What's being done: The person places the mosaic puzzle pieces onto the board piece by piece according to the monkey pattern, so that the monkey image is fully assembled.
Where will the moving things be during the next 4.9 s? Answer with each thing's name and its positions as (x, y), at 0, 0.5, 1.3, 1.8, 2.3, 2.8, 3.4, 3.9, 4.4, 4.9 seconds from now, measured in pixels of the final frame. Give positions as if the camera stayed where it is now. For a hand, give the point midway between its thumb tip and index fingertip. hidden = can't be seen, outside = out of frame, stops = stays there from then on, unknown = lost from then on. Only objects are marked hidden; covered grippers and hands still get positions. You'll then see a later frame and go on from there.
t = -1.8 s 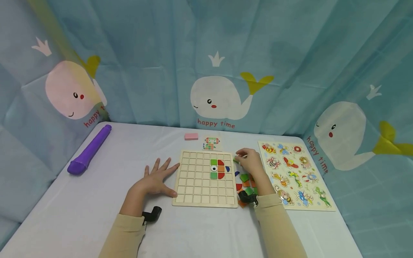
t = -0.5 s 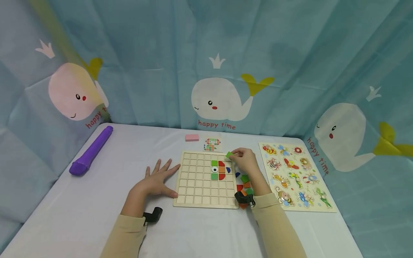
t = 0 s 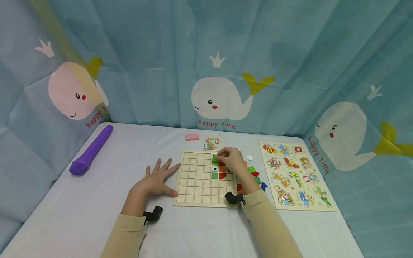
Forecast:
light green square tile: (215, 158) (208, 161) stops
light green square tile: (245, 178) (245, 178) (245, 178) (245, 178) (245, 178) (245, 177) (237, 167) (226, 158) (210, 158) (201, 161)
right hand: (212, 157) (204, 160) (213, 158) (232, 161) (239, 174) (242, 179) (234, 169) (221, 158) (206, 159) (197, 160)

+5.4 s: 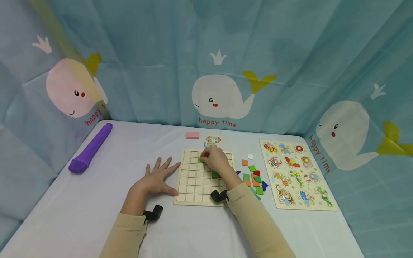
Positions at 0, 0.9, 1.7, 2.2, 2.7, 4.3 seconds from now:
red quarter-circle tile: hidden (258, 172) (257, 173) (256, 173) (256, 171) (216, 159)
right hand: (195, 159) (221, 163) (245, 168) (251, 171) (252, 172) (213, 158)

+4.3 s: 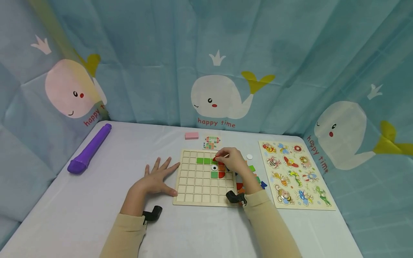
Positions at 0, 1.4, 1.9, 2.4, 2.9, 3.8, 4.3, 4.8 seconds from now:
red quarter-circle tile: (215, 159) (193, 160) stops
orange square tile: (245, 163) (245, 163) (245, 163) (245, 163) (245, 163) (244, 162) (240, 160) (230, 157)
right hand: (212, 158) (188, 159) (191, 159) (200, 161) (216, 159) (238, 161) (237, 162) (225, 157)

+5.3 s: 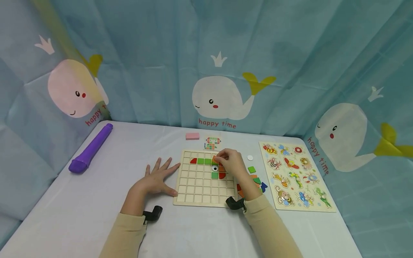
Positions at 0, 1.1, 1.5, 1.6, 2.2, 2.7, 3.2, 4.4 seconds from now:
orange square tile: (216, 158) (195, 165) (193, 167) stops
right hand: (212, 159) (191, 164) (188, 166) (188, 166) (194, 163) (214, 163) (226, 165) (235, 171)

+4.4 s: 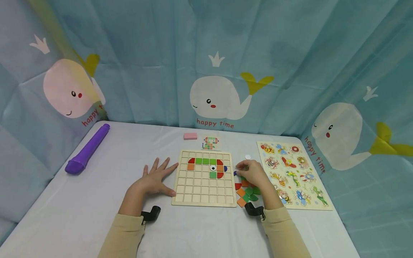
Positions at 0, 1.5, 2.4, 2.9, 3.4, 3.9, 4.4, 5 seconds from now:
blue semicircle tile: (236, 173) (222, 160) (196, 159) (185, 165) stops
right hand: (233, 171) (217, 162) (191, 161) (180, 165) (178, 166) (180, 167) (192, 165) (213, 165)

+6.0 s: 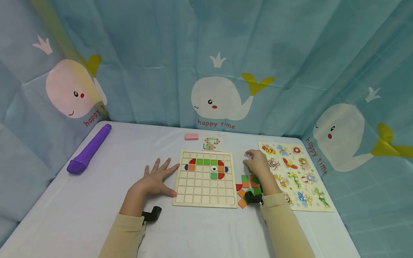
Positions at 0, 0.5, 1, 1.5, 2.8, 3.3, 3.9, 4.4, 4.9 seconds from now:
white round eye tile: (248, 157) (248, 157) (237, 161) (229, 160) (199, 168) stops
right hand: (241, 157) (241, 157) (234, 158) (224, 158) (195, 167) (194, 169) (200, 167) (217, 164) (232, 164)

